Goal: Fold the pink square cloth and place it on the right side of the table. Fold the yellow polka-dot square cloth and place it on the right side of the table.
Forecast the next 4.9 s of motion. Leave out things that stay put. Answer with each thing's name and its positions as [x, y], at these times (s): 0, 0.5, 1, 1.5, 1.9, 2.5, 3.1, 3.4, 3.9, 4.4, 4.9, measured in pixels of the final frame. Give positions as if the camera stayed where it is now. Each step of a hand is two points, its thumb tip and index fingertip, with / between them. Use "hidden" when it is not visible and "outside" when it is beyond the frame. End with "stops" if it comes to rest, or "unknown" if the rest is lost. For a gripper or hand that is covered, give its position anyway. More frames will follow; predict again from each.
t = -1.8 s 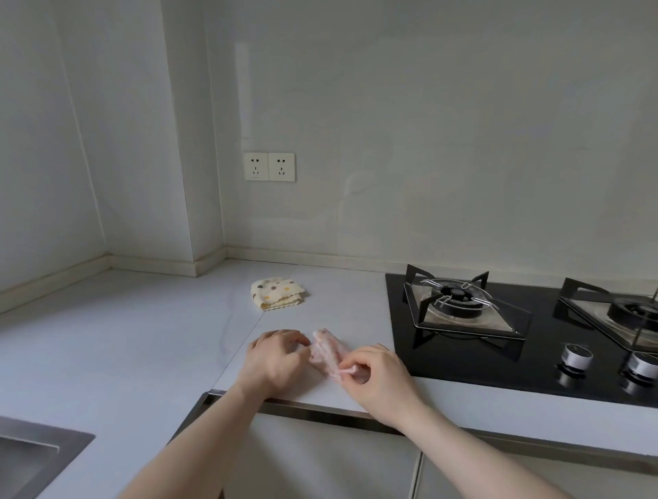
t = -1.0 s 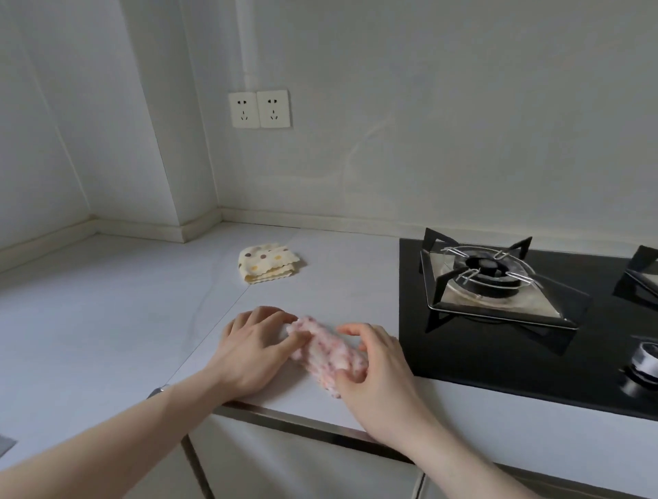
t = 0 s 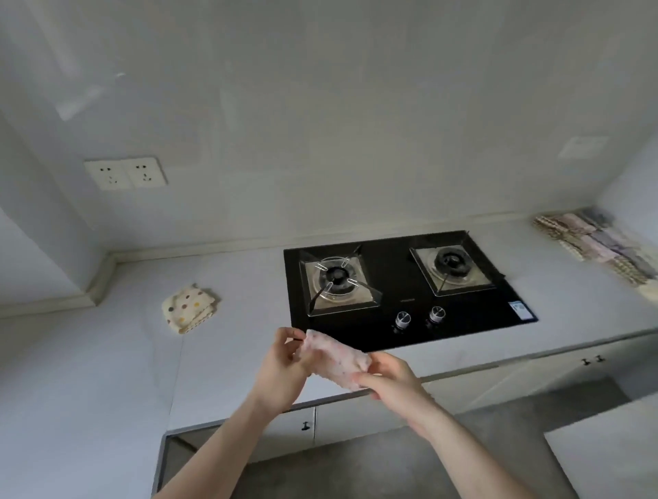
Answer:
pink dotted square cloth: [334, 358] [556, 320] outside outside outside outside outside outside hidden hidden hidden
left hand: [321, 344]/[309, 339] [510, 309]/[497, 293] [618, 286]/[602, 275] [651, 256]/[636, 254] [621, 240]/[619, 238] [600, 256]/[601, 253] [592, 272]/[591, 269] [587, 289]/[581, 285] [516, 381]/[508, 369] [372, 396]/[363, 383] [259, 354]/[238, 346]
right hand: [355, 378]/[356, 367] [540, 337]/[538, 335] outside/[653, 312] outside outside [653, 276]/[653, 280] [651, 275]/[652, 273] [606, 275]/[602, 265] [527, 325]/[512, 305] [388, 329]/[375, 314] [316, 303]/[303, 291]

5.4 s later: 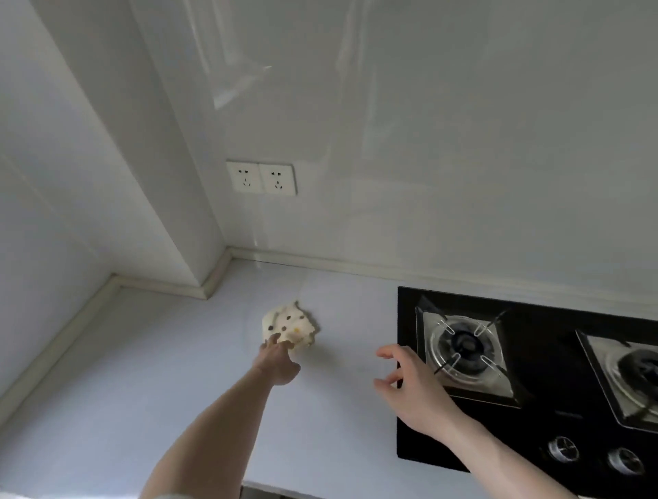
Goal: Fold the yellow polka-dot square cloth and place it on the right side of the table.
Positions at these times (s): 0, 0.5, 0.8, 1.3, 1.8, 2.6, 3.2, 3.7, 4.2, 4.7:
yellow polka-dot square cloth: [289, 326] [315, 332] [320, 367] [310, 370] [324, 392] [336, 414] [339, 422] [339, 429] [332, 446] [326, 445]
left hand: [295, 364]/[292, 342] [296, 329]/[298, 330] [290, 343]/[295, 344] [243, 364]/[274, 351] [271, 402]/[257, 397] [271, 389]/[277, 392] [282, 451]/[292, 424] [304, 463]/[322, 429] [289, 469]/[308, 453] [297, 434]/[299, 402]
right hand: [376, 380]/[374, 353] [378, 391]/[380, 366] [330, 366]/[337, 349] [358, 374]/[350, 385] [362, 410]/[365, 388] [380, 406]/[369, 406] [381, 456]/[372, 439] [371, 424]/[375, 418] [343, 444]/[348, 430] [332, 428]/[341, 408]

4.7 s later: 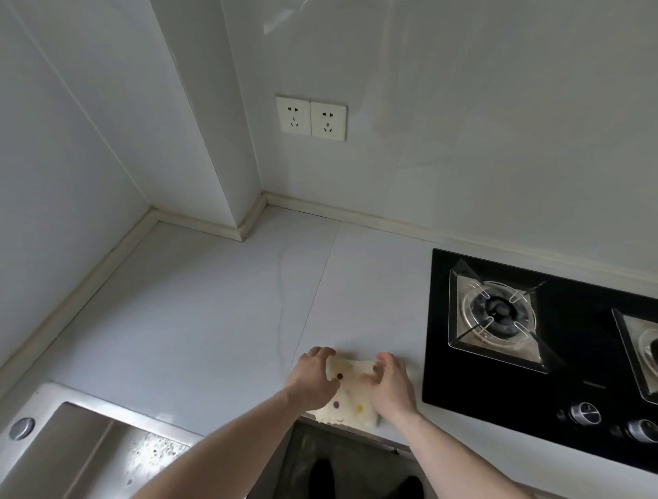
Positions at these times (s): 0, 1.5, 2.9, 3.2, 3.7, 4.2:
yellow polka-dot square cloth: [349, 391] [371, 404] outside outside outside outside
left hand: [334, 377]/[335, 349] [356, 402]/[356, 393] outside outside outside outside
right hand: [366, 374]/[375, 357] [386, 426]/[384, 411] outside outside outside outside

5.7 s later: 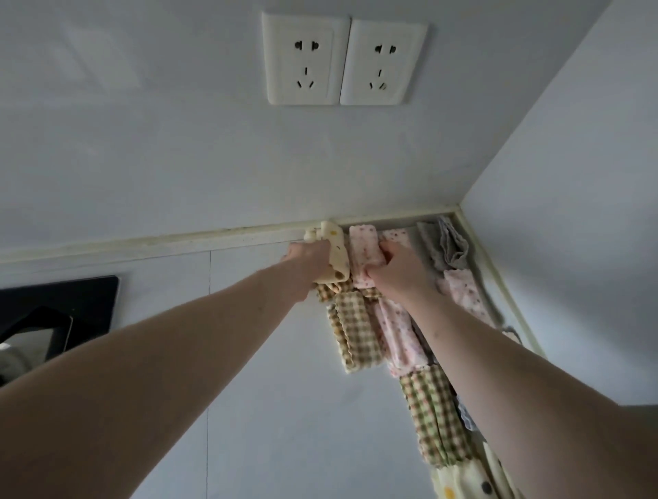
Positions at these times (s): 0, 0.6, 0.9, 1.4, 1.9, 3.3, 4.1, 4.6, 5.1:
pink dotted square cloth: [365, 254] [378, 245] [378, 245] [378, 245] [378, 245] [378, 245] hidden hidden hidden
yellow polka-dot square cloth: [328, 252] [341, 255] stops
beige checkered cloth: [355, 330] [357, 330] [362, 335] [415, 246] [419, 243] [443, 236] stops
pink dotted cloth: [399, 335] [395, 332] [394, 342] [485, 244] [451, 236] [481, 244] stops
gray strawberry-print cloth: [425, 308] [425, 308] [425, 308] [425, 308] [425, 308] [434, 298] [347, 240] stops
pink dotted cloth: [466, 295] [466, 295] [466, 295] [466, 295] [466, 295] [476, 313] [390, 247] [418, 251] [418, 251]
gray strawberry-print cloth: [466, 415] [466, 415] [466, 415] [466, 415] [466, 415] [466, 415] [466, 415] [466, 415] [470, 392]
left hand: [326, 246]/[314, 253] [342, 315]/[327, 328] [359, 337]/[354, 343] [413, 242]/[402, 246] [402, 243]/[375, 220] [439, 322]/[432, 315] [339, 223]/[310, 230] [350, 276]/[325, 257] [440, 402]/[402, 375]
right hand: [368, 270]/[375, 244] [397, 330]/[400, 326] [391, 350]/[394, 353] [473, 259]/[473, 249] [449, 231]/[450, 234] [472, 309]/[470, 314] [387, 243]/[395, 228] [443, 270]/[448, 260] [475, 380]/[485, 400]

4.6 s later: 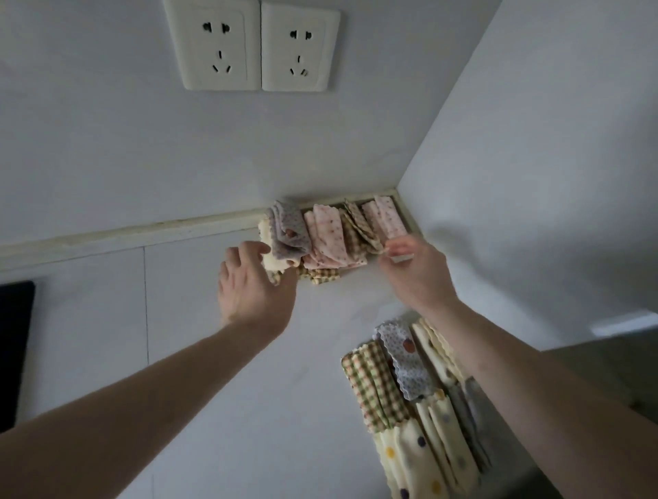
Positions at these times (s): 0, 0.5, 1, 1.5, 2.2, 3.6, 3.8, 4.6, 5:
brown and green checkered cloth: [375, 386] [386, 389] [374, 261] [370, 215] [378, 223] stops
gray strawberry-print cloth: [405, 359] [414, 369] [441, 257] [408, 200] [404, 210] stops
yellow polka-dot cloth: [437, 350] [437, 350] [437, 350] [437, 350] [451, 348] [341, 211] [331, 224] [339, 226] [339, 226]
yellow polka-dot cloth: [410, 460] [410, 460] [410, 460] [410, 460] [410, 460] [300, 203] [300, 213] [292, 210] [292, 210]
left hand: [291, 266]/[266, 249] [383, 377]/[350, 355] [370, 243]/[364, 233] [359, 199]/[340, 186] [407, 359]/[392, 332] [294, 179]/[290, 169] [293, 190]/[266, 187] [403, 362]/[382, 340] [448, 433]/[406, 398]
right hand: [381, 254]/[385, 243] [414, 352]/[421, 369] [432, 264]/[431, 257] [403, 196]/[405, 198] [450, 336]/[455, 315] [343, 208]/[347, 201] [337, 221]/[345, 223] [457, 347]/[455, 339] [481, 431]/[484, 415]

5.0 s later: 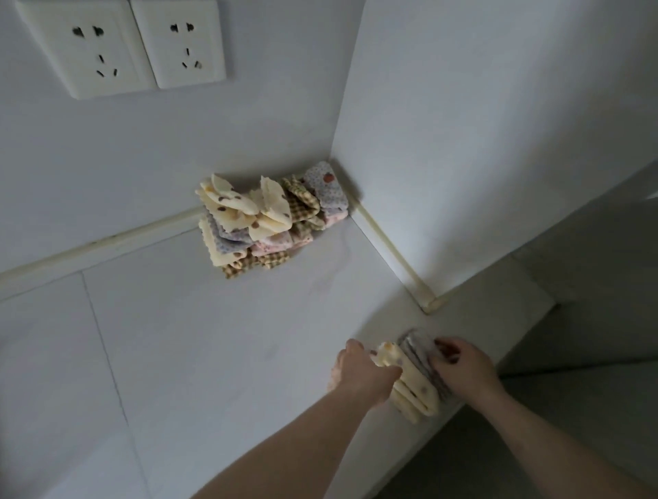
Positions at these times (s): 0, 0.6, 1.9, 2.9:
yellow polka-dot cloth: [407, 382] [329, 296] [303, 197] [291, 186]
plain gray cloth: [428, 360] [367, 274] [332, 186] [315, 168]
left hand: [400, 364]/[365, 346] [322, 264]/[314, 259] [291, 166]/[268, 167] [273, 212]/[219, 183]
right hand: [429, 357]/[432, 344] [369, 261]/[375, 263] [334, 176]/[338, 174] [297, 186]/[309, 155]

